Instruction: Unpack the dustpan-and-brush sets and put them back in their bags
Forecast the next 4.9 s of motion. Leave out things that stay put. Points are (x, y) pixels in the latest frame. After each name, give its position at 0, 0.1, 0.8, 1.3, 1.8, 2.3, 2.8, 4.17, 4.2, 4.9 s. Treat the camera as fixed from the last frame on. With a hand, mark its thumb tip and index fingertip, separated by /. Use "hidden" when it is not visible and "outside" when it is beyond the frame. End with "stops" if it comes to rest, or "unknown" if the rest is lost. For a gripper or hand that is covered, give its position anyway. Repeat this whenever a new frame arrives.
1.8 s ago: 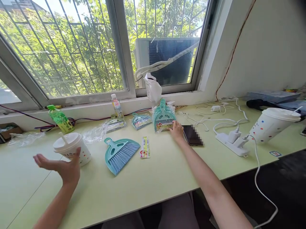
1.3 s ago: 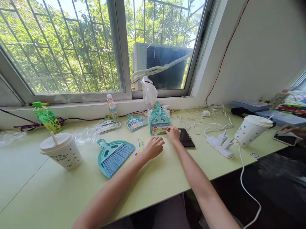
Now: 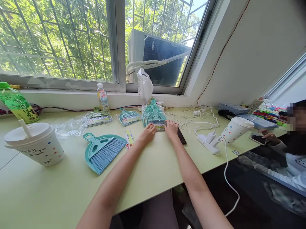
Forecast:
bagged teal dustpan-and-brush set: (156, 117) (156, 118) (157, 120) (159, 125) (159, 123) (154, 115) stops
black smartphone: (181, 136) (181, 136) (177, 139) (184, 147) (165, 145) (160, 135) (159, 134) (164, 139) stops
teal dustpan with blue-bristled brush: (103, 151) (103, 151) (103, 151) (103, 151) (103, 151) (103, 151) (107, 151) (110, 135) stops
colorful paper label card: (130, 139) (130, 139) (130, 139) (130, 139) (130, 139) (130, 139) (130, 139) (132, 153) (132, 153) (126, 157)
left hand: (153, 132)/(157, 131) (152, 132)/(156, 128) (148, 128)/(152, 129) (149, 128)/(151, 129) (151, 128)/(152, 129) (147, 127)/(150, 123) (109, 132)/(107, 126) (105, 137)/(105, 134) (105, 137)/(104, 134) (109, 139)/(106, 132)
right hand: (166, 125)/(166, 122) (170, 124)/(172, 119) (181, 148)/(185, 138) (189, 159)/(191, 149) (168, 157)/(171, 145) (162, 144)/(165, 136) (158, 141)/(160, 133) (130, 143)/(128, 139) (130, 143)/(128, 140) (125, 143)/(127, 140)

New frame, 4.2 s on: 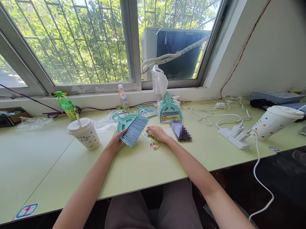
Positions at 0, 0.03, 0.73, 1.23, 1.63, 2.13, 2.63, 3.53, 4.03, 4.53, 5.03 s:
teal dustpan with blue-bristled brush: (131, 127) (131, 127) (132, 128) (137, 131) (136, 129) (139, 129) (143, 126) (150, 119) (150, 120) (151, 120) (152, 119)
colorful paper label card: (151, 141) (151, 141) (146, 142) (142, 134) (140, 132) (143, 129) (148, 127) (155, 121) stops
clear plastic bag: (105, 123) (105, 123) (105, 123) (105, 123) (105, 123) (105, 123) (107, 126) (135, 134) (131, 135) (130, 131) (128, 129)
left hand: (128, 128)/(127, 127) (128, 128)/(127, 126) (131, 130)/(128, 125) (137, 136)/(134, 128) (136, 133)/(132, 127) (128, 125)/(128, 125) (117, 127)/(118, 124) (133, 124)/(138, 127) (131, 135)/(140, 128) (137, 135)/(143, 127) (145, 135)/(146, 129)
right hand: (148, 134)/(147, 132) (148, 135)/(146, 132) (144, 134)/(146, 132) (144, 129)/(148, 122) (147, 127)/(155, 121) (145, 130)/(148, 127) (149, 127)/(153, 124) (156, 122)/(160, 119) (155, 124)/(158, 120) (157, 123)/(159, 121) (158, 123)/(160, 121)

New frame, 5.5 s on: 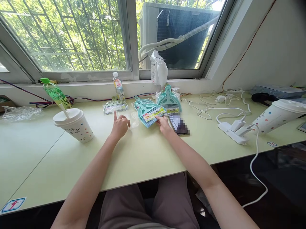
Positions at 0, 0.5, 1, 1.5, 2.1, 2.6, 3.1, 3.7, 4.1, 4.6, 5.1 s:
teal dustpan with blue-bristled brush: (150, 113) (148, 113) (141, 120) (141, 119) (142, 116) (143, 116) (143, 116) (144, 113) stops
colorful paper label card: (154, 114) (153, 114) (146, 120) (145, 119) (147, 116) (148, 116) (145, 119) (148, 117) (148, 116) (147, 117) (146, 118)
clear plastic bag: (126, 122) (116, 121) (112, 111) (125, 106) (128, 105) (132, 109) (136, 111) (143, 111) stops
left hand: (125, 124)/(132, 128) (123, 124)/(126, 119) (112, 117)/(114, 113) (122, 116)/(128, 115) (122, 111)/(122, 111) (135, 118)/(135, 116) (137, 118)/(138, 118) (138, 117)/(139, 116) (145, 123)/(139, 116) stops
right hand: (155, 116)/(158, 113) (154, 117)/(157, 114) (148, 121)/(150, 117) (147, 120)/(149, 116) (148, 117)/(151, 114) (147, 117)/(151, 114) (146, 118)/(149, 116) (147, 117)/(151, 116) (149, 118)/(152, 115) (148, 119)/(152, 114) (146, 121)/(150, 115)

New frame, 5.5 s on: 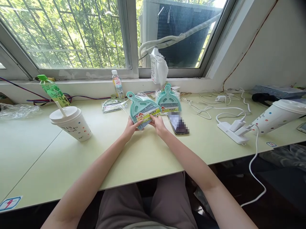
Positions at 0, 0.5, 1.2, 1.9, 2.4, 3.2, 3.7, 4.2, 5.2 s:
colorful paper label card: (148, 114) (148, 117) (147, 118) (147, 117) (145, 116) (147, 115) (145, 117) (144, 118) (142, 119)
left hand: (143, 121)/(138, 115) (142, 120)/(136, 114) (142, 121)/(137, 113) (142, 121)/(136, 112) (139, 120)/(133, 110) (142, 118)/(144, 116) (140, 119)/(139, 117) unknown
right hand: (150, 115)/(153, 114) (150, 114)/(151, 114) (156, 110)/(155, 111) (156, 108)/(155, 110) (147, 115)/(150, 113) (150, 115)/(153, 111) (149, 116)/(151, 113) (150, 115)/(146, 109) (153, 115)/(155, 108)

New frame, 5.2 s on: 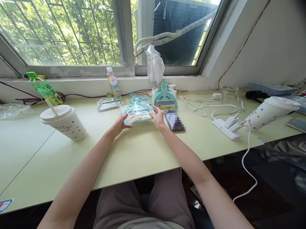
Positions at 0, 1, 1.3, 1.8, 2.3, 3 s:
teal dustpan with blue-bristled brush: (138, 113) (136, 115) (133, 115) (134, 114) (137, 115) (149, 99)
colorful paper label card: (139, 118) (136, 119) (130, 121) (133, 120) (133, 121) (151, 104)
clear plastic bag: (138, 113) (136, 115) (133, 115) (134, 114) (137, 115) (149, 99)
left hand: (130, 116)/(130, 110) (127, 120)/(127, 119) (124, 119)/(121, 120) (123, 120)/(121, 124) (128, 122)/(129, 128) (130, 110)/(127, 106)
right hand: (150, 113)/(151, 106) (146, 114)/(145, 113) (134, 128)/(129, 126) (134, 128)/(131, 127) (137, 124)/(129, 122) (156, 106)/(155, 103)

